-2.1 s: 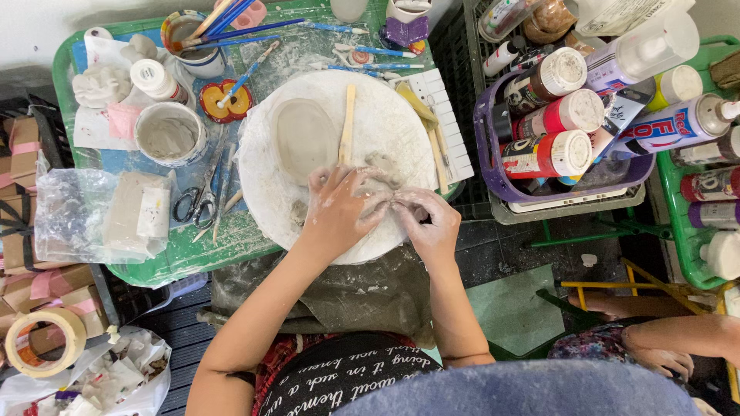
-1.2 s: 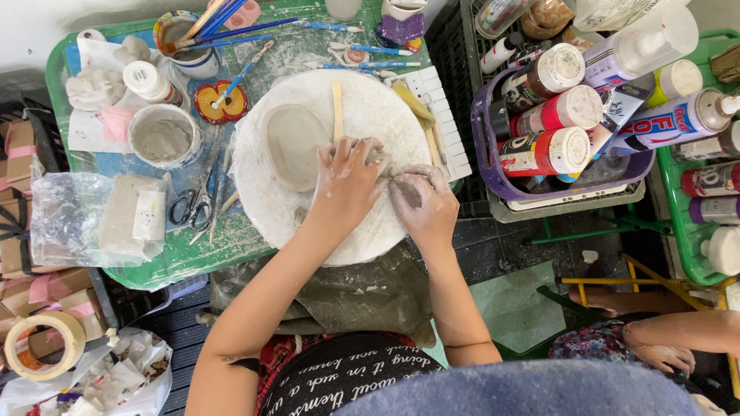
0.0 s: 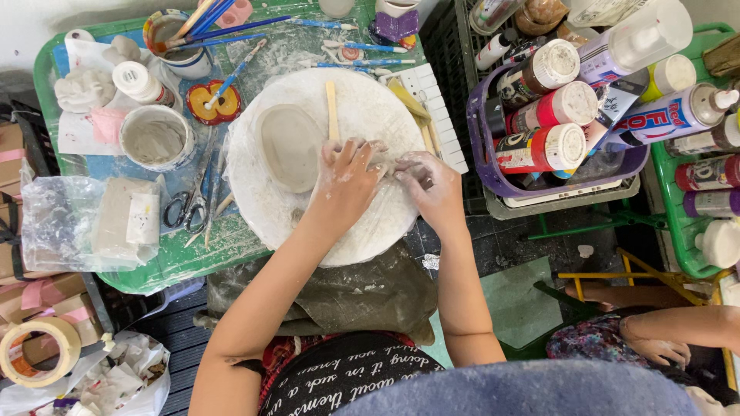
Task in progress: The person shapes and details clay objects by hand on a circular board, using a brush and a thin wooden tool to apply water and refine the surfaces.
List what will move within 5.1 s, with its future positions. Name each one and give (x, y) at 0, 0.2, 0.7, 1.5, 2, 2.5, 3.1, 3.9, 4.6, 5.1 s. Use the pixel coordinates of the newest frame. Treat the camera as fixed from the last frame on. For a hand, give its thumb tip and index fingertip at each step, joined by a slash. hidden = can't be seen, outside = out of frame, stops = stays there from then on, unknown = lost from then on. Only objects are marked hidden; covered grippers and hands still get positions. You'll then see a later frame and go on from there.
small gray clay figure: (387, 165) (388, 165) (387, 162) (388, 165) (384, 163) (385, 164) (385, 166) (378, 182) (369, 191) (363, 196)
left hand: (372, 185)/(375, 172) (374, 180)/(379, 168) (369, 180)/(379, 168) (366, 175)/(378, 158) (366, 177)/(383, 148) (366, 180)/(381, 147) (368, 184)/(377, 160) (380, 211)/(388, 167) (364, 228)/(356, 196) (328, 225)/(329, 191)
right hand: (402, 177)/(403, 160) (404, 174)/(402, 160) (399, 176)/(402, 158) (415, 170)/(417, 154) (386, 176)/(390, 162) (384, 177)/(391, 155) (395, 197)/(400, 186) (394, 194)/(392, 183) (383, 205)/(381, 197) (384, 216)/(382, 206)

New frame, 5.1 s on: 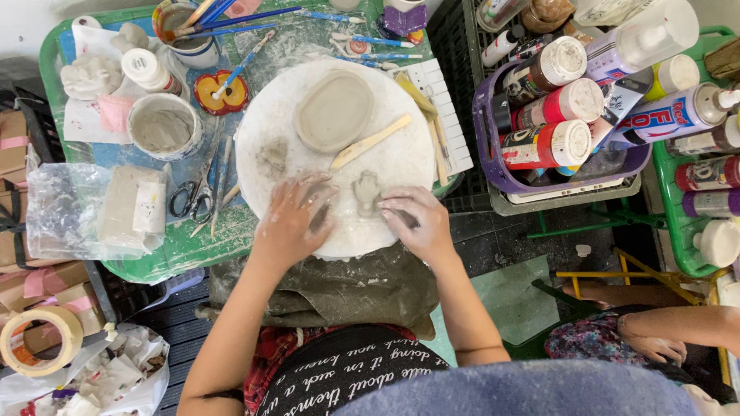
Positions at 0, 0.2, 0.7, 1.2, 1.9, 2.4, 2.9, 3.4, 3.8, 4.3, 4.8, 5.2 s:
small gray clay figure: (367, 193) (367, 190) (373, 179) (381, 157) (383, 156) (383, 157) (383, 156) (383, 157) (383, 157) (367, 165) (383, 160) (383, 160)
thin blue and white brush tool: (222, 177) (222, 177) (222, 177) (222, 177) (222, 177) (222, 177) (222, 177) (222, 177) (222, 177) (222, 177) (222, 177) (203, 197)
left hand: (331, 222)/(333, 188) (336, 221)/(335, 191) (351, 224)/(357, 199) (335, 221)/(348, 195) (334, 222)/(344, 191) (336, 225)/(343, 191) (336, 225)/(342, 189) (334, 225)/(339, 190) (331, 224)/(337, 191) (274, 225)/(268, 205) (182, 234)/(179, 220) (191, 232)/(184, 233)
right hand: (387, 214)/(386, 204) (387, 216)/(382, 197) (390, 216)/(394, 196) (390, 170)/(400, 156) (405, 171)/(417, 148) (398, 170)/(409, 154) (400, 176)/(402, 156) (401, 178)/(400, 155) (409, 169)/(408, 152) (370, 167)/(363, 157) (363, 199)/(366, 193) (369, 210)/(361, 175)

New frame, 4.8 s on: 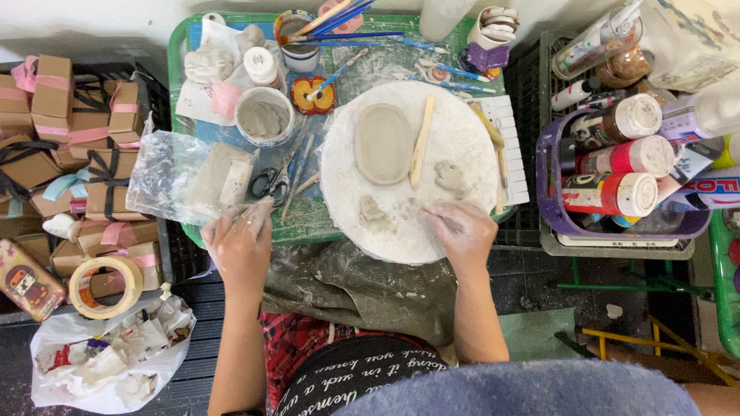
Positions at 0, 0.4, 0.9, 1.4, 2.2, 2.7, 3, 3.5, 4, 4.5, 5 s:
thin blue and white brush tool: (298, 173) (283, 182) (478, 250) (484, 253) (484, 248) (492, 245) (496, 250) (490, 247) (482, 242) stops
left hand: (268, 211)/(269, 198) (274, 211)/(267, 211) (413, 262)/(410, 239) (431, 240)/(424, 204) (431, 239)/(422, 205) (430, 238)/(422, 205) (430, 237)/(422, 204) (431, 236)/(425, 204) stops
right hand: (430, 211)/(434, 207) (436, 223)/(438, 189) (454, 245)/(448, 243) (471, 229)/(477, 228) (469, 223)/(479, 223) (478, 223)/(484, 220) (479, 225)/(486, 222) (475, 224)/(482, 220) (468, 219)/(476, 215) stops

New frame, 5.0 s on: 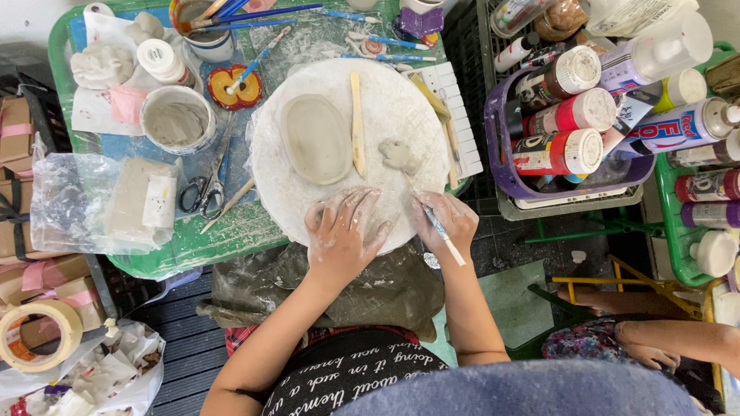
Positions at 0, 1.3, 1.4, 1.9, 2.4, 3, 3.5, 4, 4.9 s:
small gray clay figure: (398, 155) (380, 126) (379, 126) (383, 127) (387, 129) (391, 134) (388, 135) (390, 135) (335, 127)
thin blue and white brush tool: (435, 222) (435, 131) (432, 129) (446, 129) (451, 134) (459, 131) (433, 155) (450, 151) (407, 93)
left hand: (384, 222)/(373, 192) (336, 214)/(316, 174) (335, 215)/(315, 173) (326, 207)/(306, 162) (315, 201)/(290, 151) (312, 196)/(286, 145) (311, 193)/(286, 144) (310, 193)/(285, 143) (309, 164)/(301, 122)
right hand: (415, 197)/(423, 196) (393, 145)/(405, 111) (390, 143)/(402, 111) (411, 121)/(413, 110) (408, 140)/(420, 118) (417, 140)/(423, 126) (400, 141)/(416, 121) (440, 130)/(443, 124) (401, 116)/(401, 111)

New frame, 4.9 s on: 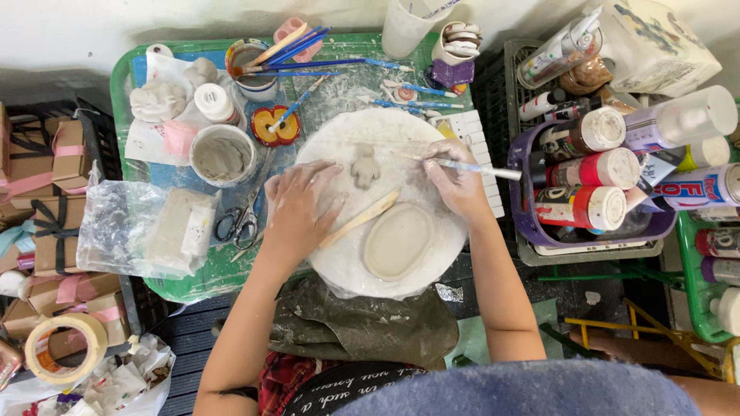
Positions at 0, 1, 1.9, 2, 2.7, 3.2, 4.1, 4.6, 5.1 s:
thin blue and white brush tool: (451, 163) (393, 159) (422, 209) stops
left hand: (341, 204)/(337, 166) (334, 181)/(328, 144) (334, 179)/(330, 142) (334, 177)/(331, 140) (396, 240)/(403, 209) (411, 263)/(425, 222) (431, 254)/(427, 214) (376, 242)/(383, 208) (357, 177)/(357, 151)
right hand: (429, 161)/(429, 156) (370, 160)/(378, 141) (463, 165)/(463, 153) (460, 189)/(463, 180) (451, 195)/(455, 190) (448, 195)/(457, 184) (399, 162)/(401, 150) (394, 154)/(391, 134) (396, 160)/(388, 148)

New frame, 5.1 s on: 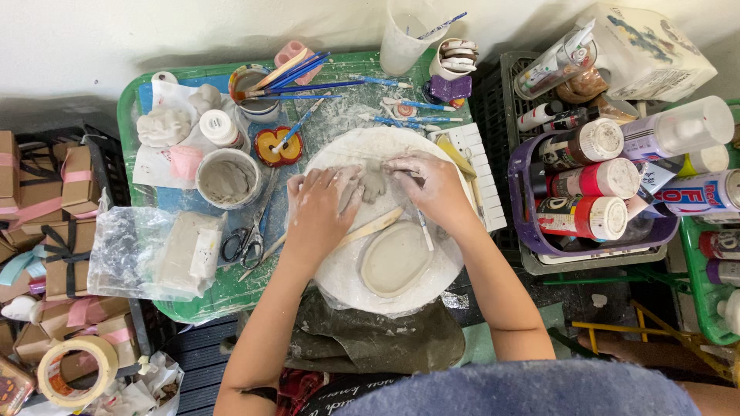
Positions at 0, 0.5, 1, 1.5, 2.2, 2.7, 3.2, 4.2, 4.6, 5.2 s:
left hand: (358, 196)/(357, 169) (355, 200)/(357, 165) (354, 198)/(355, 163) (354, 196)/(353, 161) (379, 186)/(361, 160) (372, 178)/(362, 153) (367, 172)/(361, 152) (364, 171)/(359, 157) (350, 165)/(354, 149) (354, 174)/(353, 148)
right hand: (396, 177)/(387, 165) (388, 180)/(392, 151) (382, 178)/(386, 148) (383, 176)/(391, 152) (409, 176)/(415, 161) (395, 176)/(401, 155) (382, 175)/(388, 152) (378, 173)/(379, 155) (372, 179)/(372, 156) (370, 179)/(366, 151)

